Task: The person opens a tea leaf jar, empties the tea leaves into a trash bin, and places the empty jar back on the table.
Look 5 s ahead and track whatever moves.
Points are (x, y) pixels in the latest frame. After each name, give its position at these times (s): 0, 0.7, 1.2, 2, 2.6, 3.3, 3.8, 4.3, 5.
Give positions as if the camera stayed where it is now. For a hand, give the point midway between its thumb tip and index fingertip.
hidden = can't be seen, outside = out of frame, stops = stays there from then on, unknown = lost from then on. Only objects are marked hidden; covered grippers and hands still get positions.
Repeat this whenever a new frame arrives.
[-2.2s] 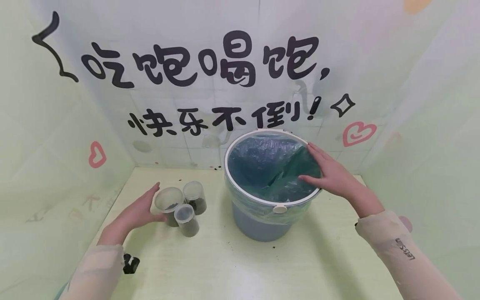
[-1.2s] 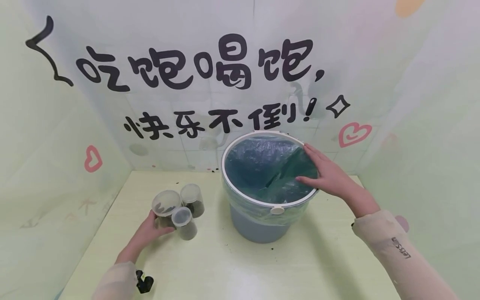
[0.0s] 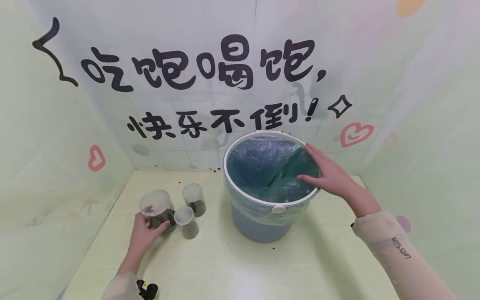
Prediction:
large clear plastic tea jar: (159, 212) (143, 204) (154, 205) (196, 234) (225, 261) (221, 247) (236, 163) (249, 149) (251, 155)
clear round jar lid: (155, 202) (134, 197) (149, 193) (205, 232) (243, 258) (254, 243) (269, 157) (273, 143) (275, 148)
left hand: (153, 213) (138, 205) (150, 205) (193, 236) (218, 258) (208, 244) (209, 157) (216, 131) (218, 140)
right hand: (295, 162) (300, 154) (287, 174) (237, 251) (235, 256) (242, 239) (261, 151) (262, 138) (263, 140)

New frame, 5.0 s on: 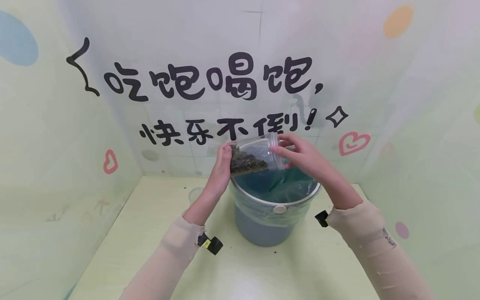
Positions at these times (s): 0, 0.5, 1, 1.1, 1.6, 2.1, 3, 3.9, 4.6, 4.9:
large clear plastic tea jar: (254, 157) (254, 158) (255, 158) (255, 158) (253, 156) (251, 157) (250, 159) (248, 161) (245, 163) (244, 163)
clear round jar lid: (276, 151) (276, 153) (277, 155) (277, 154) (277, 150) (275, 151) (274, 154) (273, 155) (270, 158) (269, 158)
left hand: (225, 144) (224, 147) (226, 147) (225, 146) (227, 146) (225, 150) (223, 150) (221, 151) (218, 154) (217, 155)

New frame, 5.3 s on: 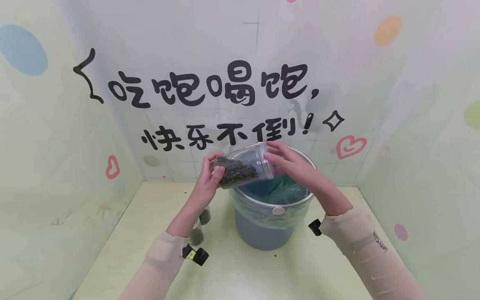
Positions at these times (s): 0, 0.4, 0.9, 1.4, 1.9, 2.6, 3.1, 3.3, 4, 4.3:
large clear plastic tea jar: (243, 167) (244, 167) (244, 168) (245, 170) (237, 170) (236, 169) (234, 168) stops
clear round jar lid: (267, 161) (269, 162) (268, 164) (271, 167) (276, 163) (297, 157) (309, 155) (313, 155) (324, 157) (330, 160)
left hand: (217, 159) (218, 161) (218, 161) (219, 163) (212, 162) (210, 160) (208, 160) stops
right hand: (258, 150) (258, 156) (259, 155) (261, 158) (267, 156) (288, 149) (300, 147) (304, 146) (317, 149) (323, 152)

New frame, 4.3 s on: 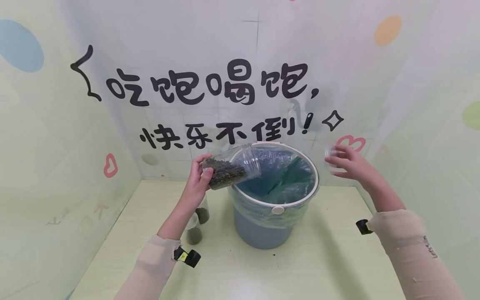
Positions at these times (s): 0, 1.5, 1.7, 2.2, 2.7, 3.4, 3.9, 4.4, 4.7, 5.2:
large clear plastic tea jar: (231, 167) (224, 170) (223, 170) (222, 170) stops
clear round jar lid: (330, 160) (333, 199) (332, 203) (329, 214) (326, 220) (325, 223) (325, 224) stops
left hand: (205, 160) (197, 162) (196, 162) (194, 163) stops
right hand: (322, 152) (326, 196) (325, 201) (322, 212) (320, 219) (318, 224) (320, 220) (322, 205) (321, 195) (316, 176)

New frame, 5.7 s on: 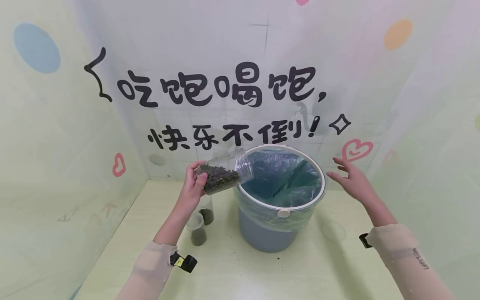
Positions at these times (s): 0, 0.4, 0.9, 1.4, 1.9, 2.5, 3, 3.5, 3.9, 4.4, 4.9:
large clear plastic tea jar: (224, 173) (224, 173) (226, 172) (226, 172) (229, 167) (241, 143) (250, 130) (255, 130) stops
left hand: (198, 167) (198, 166) (200, 165) (201, 165) (204, 159) (216, 134) (226, 119) (231, 117) stops
right hand: (322, 165) (316, 165) (306, 176) (307, 181) stops

